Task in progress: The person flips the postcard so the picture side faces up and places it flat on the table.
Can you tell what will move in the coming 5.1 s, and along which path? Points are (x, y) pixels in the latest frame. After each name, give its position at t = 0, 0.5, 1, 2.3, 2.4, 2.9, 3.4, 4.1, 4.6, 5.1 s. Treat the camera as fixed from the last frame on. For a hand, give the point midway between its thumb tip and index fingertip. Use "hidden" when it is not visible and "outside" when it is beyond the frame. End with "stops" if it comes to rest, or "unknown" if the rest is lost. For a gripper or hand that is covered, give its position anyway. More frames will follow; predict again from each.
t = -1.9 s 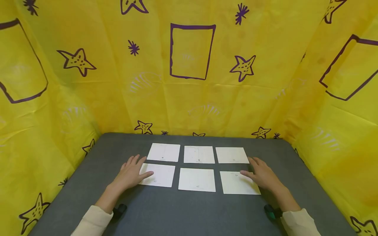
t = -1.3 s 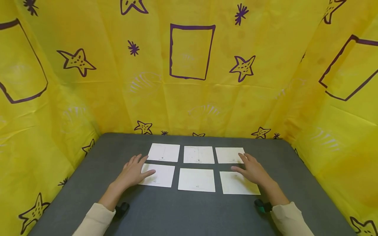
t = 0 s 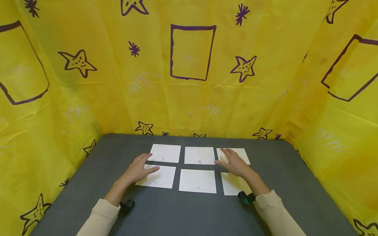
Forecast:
left hand: (152, 162) (153, 160) (155, 157) (154, 152) (154, 152) (154, 151) (153, 152) (149, 154) stops
right hand: (216, 156) (209, 155) (201, 153) (181, 150) (180, 149) (173, 151) (172, 153) (173, 154) (176, 155) (179, 155)

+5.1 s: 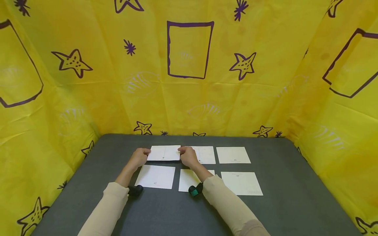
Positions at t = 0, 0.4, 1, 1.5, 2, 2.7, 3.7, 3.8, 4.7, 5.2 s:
left hand: (145, 154) (146, 155) (146, 150) (146, 147) (144, 147) (144, 145) (145, 143) (145, 143) (144, 142) (144, 147)
right hand: (178, 155) (179, 152) (178, 150) (179, 148) (178, 146) (178, 146) (178, 144) (178, 145) (175, 147) (175, 149)

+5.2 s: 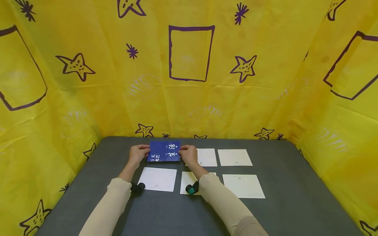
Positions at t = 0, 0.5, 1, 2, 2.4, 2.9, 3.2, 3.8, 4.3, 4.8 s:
left hand: (146, 149) (146, 150) (147, 153) (149, 152) (156, 150) (170, 151) (178, 153) (185, 156) stops
right hand: (176, 151) (177, 154) (177, 156) (179, 153) (184, 150) (195, 148) (201, 149) (209, 153) (212, 158) (211, 156)

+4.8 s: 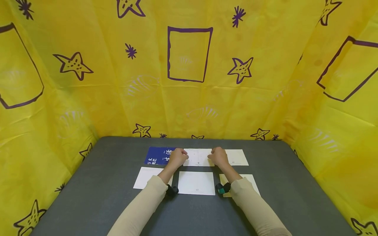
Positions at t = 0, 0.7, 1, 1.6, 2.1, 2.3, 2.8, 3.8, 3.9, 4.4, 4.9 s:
blue and white postcard with small text: (198, 157) (198, 157) (197, 157) (197, 155) (198, 153) (198, 153) (198, 152) stops
left hand: (185, 157) (184, 157) (182, 157) (180, 155) (180, 155) (180, 155) (180, 153) (181, 148) stops
right hand: (208, 156) (208, 156) (208, 156) (211, 155) (211, 152) (211, 152) (212, 153) (213, 151) stops

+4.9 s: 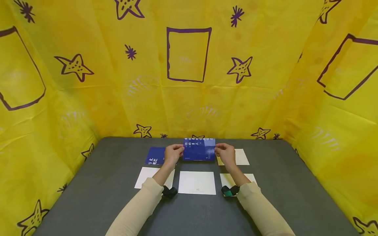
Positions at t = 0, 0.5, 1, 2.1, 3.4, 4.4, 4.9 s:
blue and white postcard with small text: (199, 149) (199, 150) (198, 151) (198, 157) stops
left hand: (182, 148) (181, 148) (181, 149) (182, 156) (202, 154) (216, 159) (219, 159)
right hand: (213, 148) (212, 149) (212, 150) (211, 158) (230, 153) (243, 157) (242, 157)

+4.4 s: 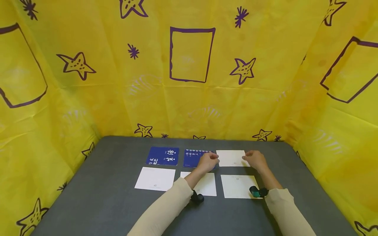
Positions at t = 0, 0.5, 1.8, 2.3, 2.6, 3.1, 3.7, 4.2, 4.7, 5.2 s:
right hand: (244, 158) (244, 159) (246, 161) (248, 162) (248, 162) (249, 161) (250, 159) (250, 158) (251, 155) (252, 154)

